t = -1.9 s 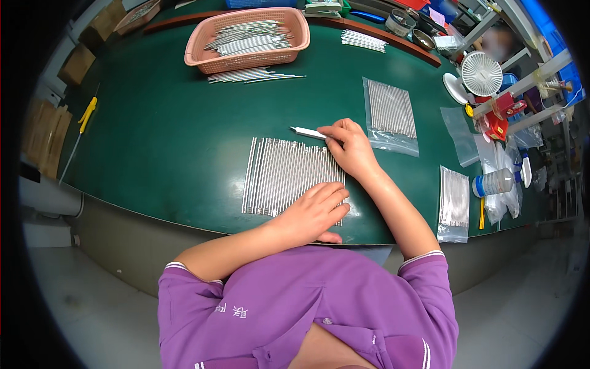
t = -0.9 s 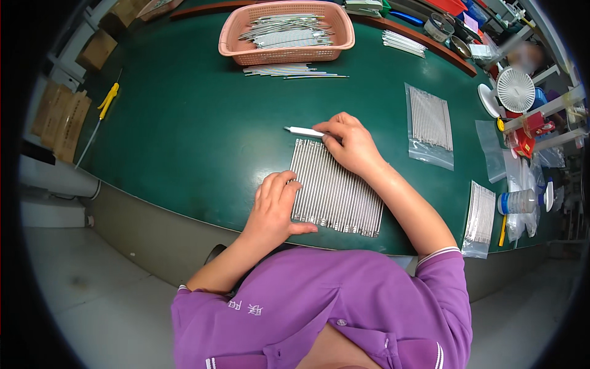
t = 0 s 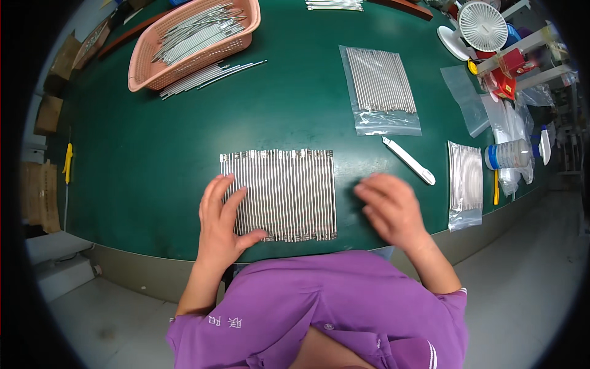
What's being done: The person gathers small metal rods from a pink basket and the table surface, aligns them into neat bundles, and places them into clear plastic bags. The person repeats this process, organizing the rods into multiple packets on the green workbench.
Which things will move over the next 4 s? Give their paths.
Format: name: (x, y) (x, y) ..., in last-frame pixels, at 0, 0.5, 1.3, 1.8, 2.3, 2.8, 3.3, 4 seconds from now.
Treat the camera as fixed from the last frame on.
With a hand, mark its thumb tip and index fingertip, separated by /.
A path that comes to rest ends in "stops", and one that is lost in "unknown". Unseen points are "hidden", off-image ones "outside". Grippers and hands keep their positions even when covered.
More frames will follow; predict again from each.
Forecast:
left hand: (268, 232)/(241, 194) (235, 220)/(223, 193) (236, 219)/(226, 194) (241, 218)/(227, 195) (242, 217)/(227, 195) (248, 219)/(229, 194) stops
right hand: (367, 210)/(361, 189) (341, 238)/(327, 203) (333, 242)/(314, 205) unknown

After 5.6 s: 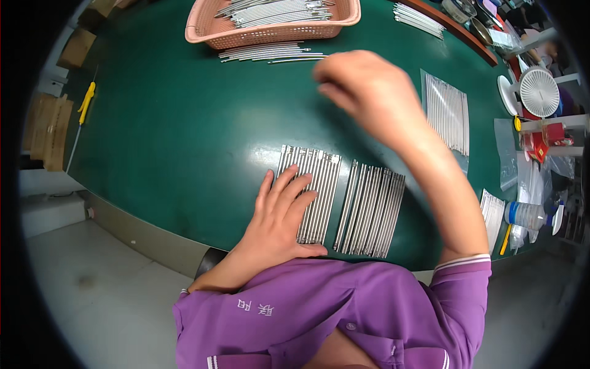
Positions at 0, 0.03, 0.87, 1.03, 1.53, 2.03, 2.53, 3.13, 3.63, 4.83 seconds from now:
left hand: (323, 251)/(312, 193) (324, 251)/(312, 194) (316, 234)/(308, 198) (315, 233)/(308, 200) (311, 229)/(309, 200) (309, 226)/(308, 201) (302, 217)/(300, 202) (301, 218)/(301, 208) (303, 222)/(313, 214) (302, 225)/(308, 203)
right hand: (330, 89)/(328, 72) (319, 95)/(314, 77) (338, 237)/(327, 200) (343, 237)/(332, 201) (339, 241)/(327, 203) (348, 242)/(337, 203) (326, 238)/(310, 199) (338, 239)/(323, 203) (340, 233)/(331, 195) (328, 228)/(316, 191)

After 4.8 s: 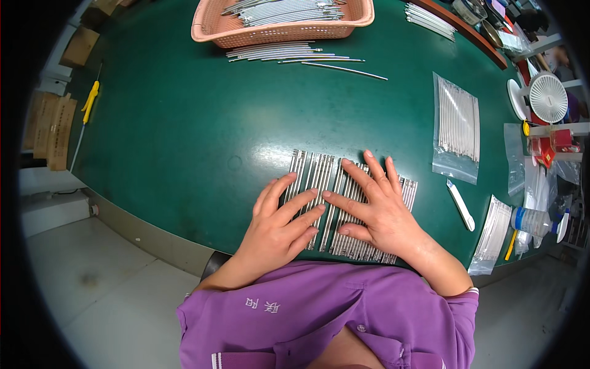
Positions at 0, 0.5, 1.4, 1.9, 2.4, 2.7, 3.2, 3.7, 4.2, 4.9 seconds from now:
row of metal rods: (348, 207) (346, 207) (351, 208) (353, 209) (354, 208) (355, 211) (359, 210) stops
single metal rod: hidden hidden hidden hidden hidden hidden (405, 238) (407, 235) (410, 234) (423, 227)
left hand: (313, 231)/(320, 209) (289, 222)/(289, 199) (308, 232)/(305, 203) (303, 229)/(311, 204) (306, 227)/(316, 203) unknown
right hand: (339, 234)/(328, 196) (320, 229)/(305, 190) (327, 227)/(316, 190) (348, 215)/(331, 186) (381, 216)/(383, 180) (372, 219)/(378, 175) (385, 222)/(394, 179) (393, 222)/(402, 181) (400, 222)/(410, 183) (392, 249)/(383, 232)

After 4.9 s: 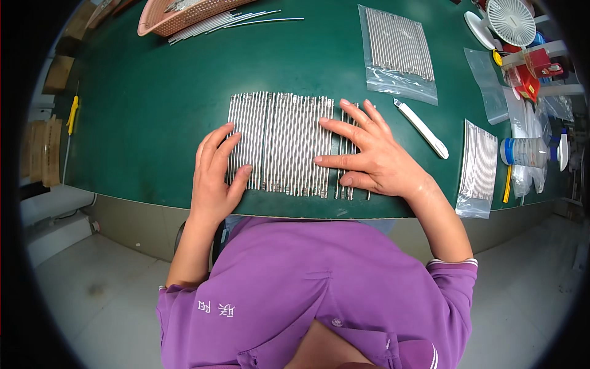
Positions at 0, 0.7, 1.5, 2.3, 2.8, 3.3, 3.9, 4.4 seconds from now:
single metal rod: (371, 152) (388, 153) (393, 147) stops
right hand: (340, 185)/(322, 163) (352, 187)/(336, 164) (337, 204)/(313, 165) (344, 198)/(322, 165) (340, 200)/(318, 163) (321, 198)/(295, 166) (332, 199)/(306, 167) (319, 204)/(292, 166)

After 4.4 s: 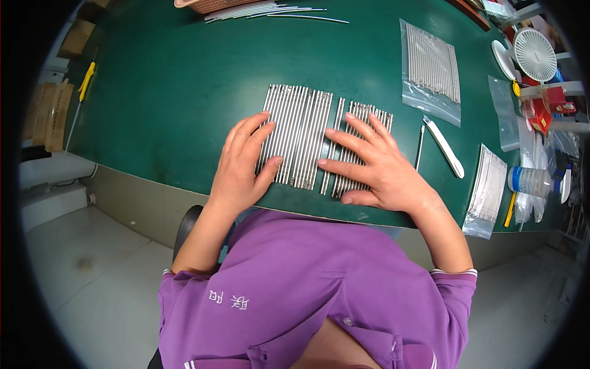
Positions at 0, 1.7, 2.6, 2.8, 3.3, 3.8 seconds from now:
right hand: (343, 206)/(323, 165) (322, 196)/(301, 158) (317, 195)/(297, 152) (310, 194)/(284, 151) (316, 193)/(292, 151) (323, 196)/(301, 154)

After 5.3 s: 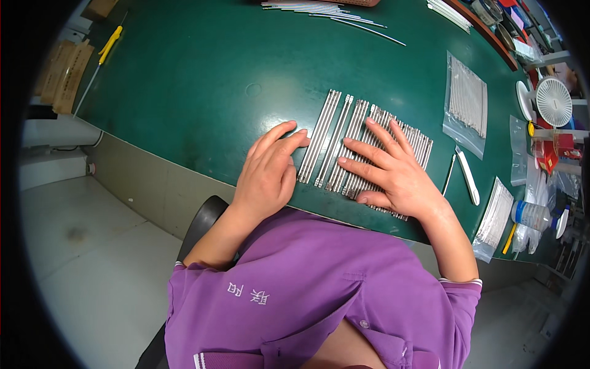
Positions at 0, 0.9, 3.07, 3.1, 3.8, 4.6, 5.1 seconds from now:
row of metal rods: (363, 153) (363, 151) (324, 135) (325, 136) (327, 135) (320, 133) (320, 133)
left hand: (285, 160)/(304, 133) (280, 162)/(302, 129) (288, 143)/(274, 110) (290, 144)/(275, 111) (293, 142)/(278, 110) (308, 152)/(280, 108) (328, 184)/(296, 105)
right hand: (356, 206)/(341, 162) (339, 198)/(321, 155) (379, 167)/(367, 152) (384, 168)/(372, 154) (379, 171)/(374, 167) (370, 165)/(363, 158) (367, 170)/(365, 162)

